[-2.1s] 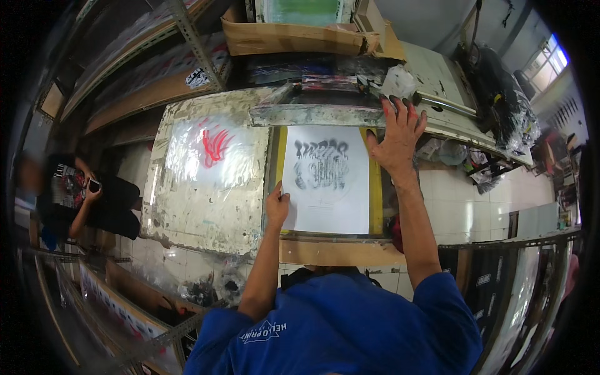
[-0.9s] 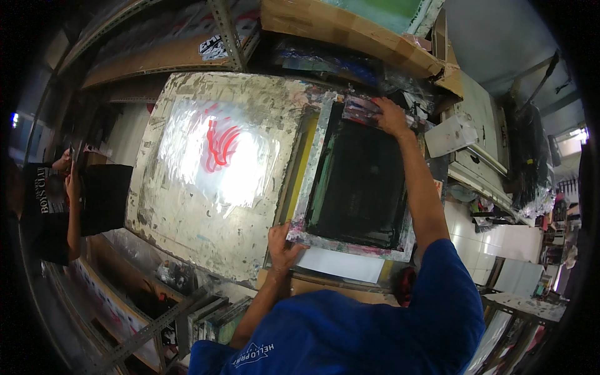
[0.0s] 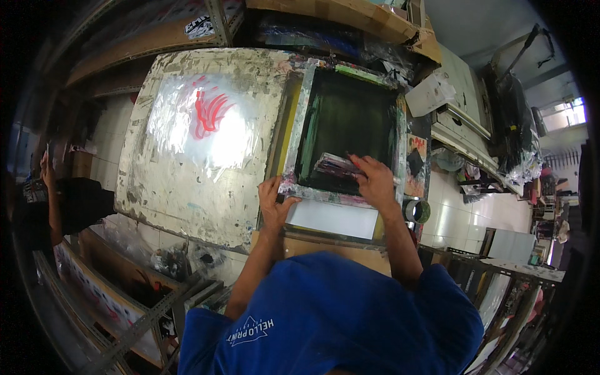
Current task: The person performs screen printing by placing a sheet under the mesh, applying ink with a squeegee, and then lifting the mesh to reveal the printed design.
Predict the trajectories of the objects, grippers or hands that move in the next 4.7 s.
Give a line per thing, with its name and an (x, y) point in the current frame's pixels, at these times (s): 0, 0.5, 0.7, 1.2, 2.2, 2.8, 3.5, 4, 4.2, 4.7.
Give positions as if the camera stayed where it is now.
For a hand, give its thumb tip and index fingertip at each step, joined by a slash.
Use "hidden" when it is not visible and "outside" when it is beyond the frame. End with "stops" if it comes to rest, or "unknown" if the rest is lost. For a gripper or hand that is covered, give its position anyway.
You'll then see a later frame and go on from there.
ink-stained screen printing frame: (348, 133) (348, 133) (348, 133) (348, 133) (382, 85) (380, 64) (368, 62) (376, 52) (380, 60) (375, 55)
ink-stained squeegee: (347, 169) (349, 149) (359, 107) (358, 76) (385, 52) (376, 24) (374, 13) (394, 17) (402, 27) (405, 35)
white paper with smudged black print: (333, 218) (333, 218) (333, 218) (333, 218) (342, 168) (327, 177) (255, 288) (238, 254) hidden hidden
left hand: (300, 199)/(281, 177) (297, 203)/(281, 182) (298, 205)/(283, 183) (298, 206)/(282, 184) (305, 174)/(280, 165) (286, 198)/(284, 204) (263, 315)/(256, 311) (230, 265)/(227, 262) (202, 242)/(193, 241) (249, 145)/(245, 142)
right hand: (355, 175)/(349, 158) (351, 162)/(344, 134) (360, 119)/(355, 93) (366, 83)/(361, 66) (397, 70)/(401, 47) (391, 38)/(395, 19) (392, 26)/(394, 8) (405, 27)/(406, 12) (412, 38)/(416, 22) (414, 44)/(417, 27)

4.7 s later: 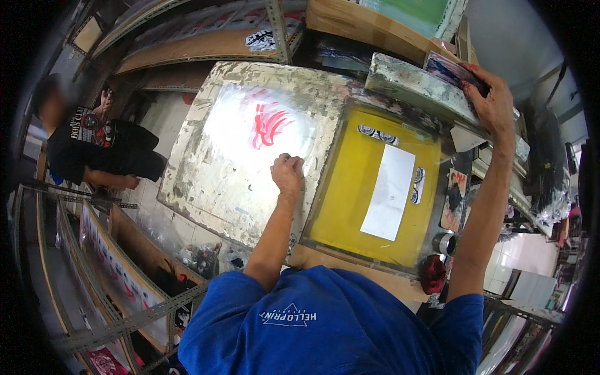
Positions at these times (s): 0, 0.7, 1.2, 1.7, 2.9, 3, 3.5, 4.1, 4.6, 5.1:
ink-stained screen printing frame: (429, 92) (433, 96) (436, 94) (431, 102) (393, 167) (393, 167) (393, 167) (419, 135) (426, 107) (417, 99)
ink-stained squeegee: (456, 74) (448, 71) (449, 69) (446, 78) (408, 130) (410, 119) (411, 129) (442, 113) (445, 86) (447, 82)
clear plastic sheet with red design: (258, 131) (371, 170) (374, 167) (383, 168) hidden hidden hidden (398, 167) (382, 165) (244, 163)
left hand: (302, 161)/(299, 158) (379, 199)/(380, 177) (386, 193)/(386, 171) (391, 184)/(385, 154) (339, 223)/(329, 199) (339, 224)/(328, 200) (336, 223)/(326, 200) (332, 159)/(312, 147) (321, 168)/(322, 168) (208, 189)/(207, 188)
right hand: (463, 84)/(466, 66) (460, 84)/(465, 65) (463, 79)/(462, 69) (460, 90)/(461, 71) (408, 138)/(405, 116) (412, 122)/(408, 103) (418, 133)/(419, 115) (449, 130)/(452, 98) (461, 98)/(459, 80) (467, 96)/(462, 73)

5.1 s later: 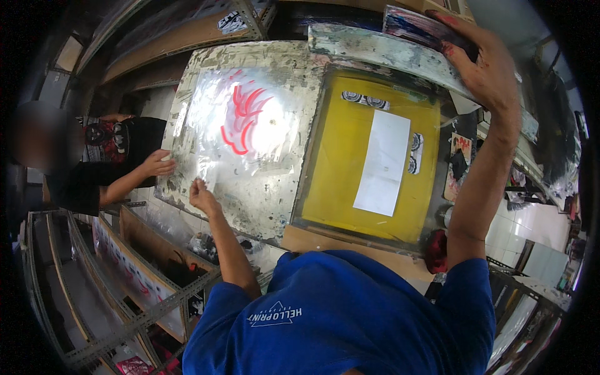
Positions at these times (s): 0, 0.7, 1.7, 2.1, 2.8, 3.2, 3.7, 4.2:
ink-stained screen printing frame: (398, 56) (398, 53) (406, 59) (405, 60) (402, 60) (396, 110) (386, 135) (386, 135)
ink-stained squeegee: (427, 32) (428, 30) (425, 31) (425, 30) (425, 32) (404, 110) (384, 178) (400, 85)
clear plastic sheet with red design: (230, 148) (210, 163) hidden hidden hidden hidden hidden hidden
clear plastic sheet with red design: hidden (240, 117) (376, 136) (379, 136) (380, 137) hidden hidden hidden
left hand: (199, 179)/(199, 177) (277, 136)/(275, 136) (365, 173)/(368, 163) (370, 174)/(374, 160) (375, 174)/(378, 159) (358, 160)/(317, 114) (336, 199)/(318, 174) (336, 202)/(319, 177)
right hand: (455, 47)/(445, 20) (451, 43)/(443, 18) (448, 47)/(442, 23) (447, 46)/(444, 21) (446, 44)/(443, 20) (419, 124)/(419, 94) (382, 187)/(376, 159) (403, 92)/(395, 71)

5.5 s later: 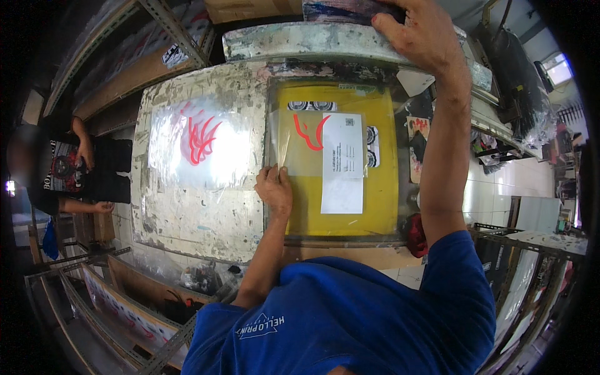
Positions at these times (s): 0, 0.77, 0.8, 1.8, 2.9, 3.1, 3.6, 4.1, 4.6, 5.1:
ink-stained screen printing frame: (337, 43) (327, 34) (327, 34) (324, 33) (339, 65) (343, 116) (337, 136) (337, 136) (337, 136) (363, 114)
ink-stained squeegee: (352, 10) (353, 2) (354, 3) outside (359, 32) (349, 121) (344, 167) (343, 76) (329, 96) (383, 100)
clear plastic sheet with red design: (317, 144) (212, 173) (202, 181) (71, 159) hidden hidden hidden hidden hidden hidden
clear plastic sheet with red design: hidden hidden hidden (295, 163) (319, 148) stops
left hand: (284, 166)/(274, 164) (191, 207)/(193, 207) (185, 211)/(185, 212) (310, 178)/(301, 154) (337, 144)/(304, 110) (310, 171)/(262, 135) (300, 210)/(280, 190) (299, 213)/(279, 191) (283, 209)/(273, 195) (254, 142)/(240, 128)
right hand: (388, 22)/(371, 1) (383, 13)/outside (383, 13)/outside (379, 8)/outside (388, 45)/(375, 19) (368, 132)/(360, 102) (347, 179)/(333, 154) (344, 80)/(333, 62) (342, 102)/(335, 85) (354, 118)/(352, 84)

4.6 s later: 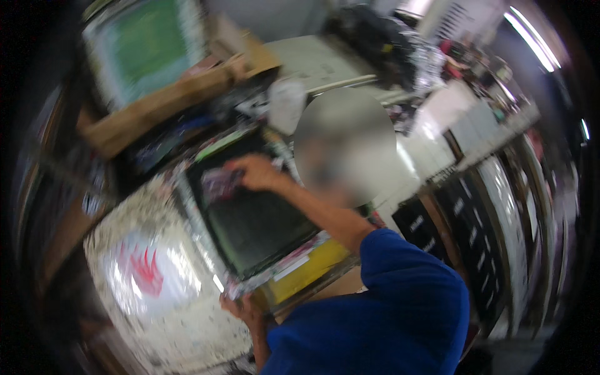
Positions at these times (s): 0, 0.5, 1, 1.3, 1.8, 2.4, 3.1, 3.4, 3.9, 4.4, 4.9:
ink-stained screen printing frame: (251, 212) (248, 192) (233, 158) (213, 163) (212, 154) (212, 149) (217, 148) (214, 153) (221, 165) (255, 199) (254, 207)
ink-stained squeegee: (225, 181) (254, 175) (196, 143) (201, 133) (211, 122) (213, 117) (208, 123) (206, 124) (212, 138) (281, 240) (245, 181)
clear plastic sheet with red design: (243, 230) (243, 230) (244, 227) (236, 229) (151, 289) (140, 324) (140, 324) (140, 324) hidden hidden hidden
clear plastic sheet with red design: hidden hidden hidden hidden hidden (151, 276) (241, 233) (238, 226) stops
left hand: (246, 293)/(231, 287) (186, 258)/(170, 250) (233, 261)/(233, 259) (229, 258)/(228, 260) (160, 324)/(162, 324) (188, 277)/(183, 277) (262, 238)/(248, 222) (263, 227)/(249, 211) (257, 221)/(230, 205) (260, 283)/(229, 276) (260, 288)/(235, 282)
right hand: (238, 179)/(225, 169) (238, 207)/(220, 180) (223, 137)/(210, 113) (218, 133)/(207, 106) (228, 121)/(216, 99) (232, 115)/(221, 95) (227, 120)/(215, 98) (227, 119)/(212, 100) (228, 140)/(216, 117) (279, 247)/(261, 233) (252, 189)/(230, 174)

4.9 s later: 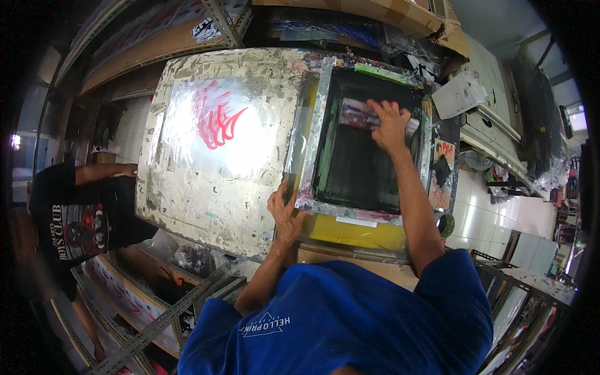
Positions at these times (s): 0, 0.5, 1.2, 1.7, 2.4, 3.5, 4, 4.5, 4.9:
ink-stained screen printing frame: (367, 142) (367, 142) (394, 114) (394, 64) (386, 55) (390, 55) (391, 67) (374, 140) (369, 140)
ink-stained squeegee: (377, 117) (379, 74) (411, 87) (417, 36) (422, 35) (422, 31) (423, 42) (381, 181) (370, 162)
clear plastic sheet with red design: (343, 150) (343, 150) (343, 150) (341, 148) (197, 183) hidden hidden hidden hidden
clear plastic sheet with red design: hidden hidden hidden hidden (223, 133) (338, 148) (344, 148) hidden hidden
left hand: (312, 213)/(296, 191) (313, 214)/(296, 192) (297, 145)/(274, 134) (291, 156)/(294, 158) (221, 164)/(208, 160) (353, 170)/(354, 149) (362, 166)/(360, 139) (315, 207)/(296, 177) (312, 210)/(296, 191)
right hand: (376, 129)/(370, 101) (383, 82)/(377, 64) (429, 109)/(427, 69) (449, 54)/(437, 24) (448, 54)/(439, 17) (452, 51)/(440, 18) (453, 60)/(447, 30) (376, 184)/(372, 162) (369, 172)/(362, 145)

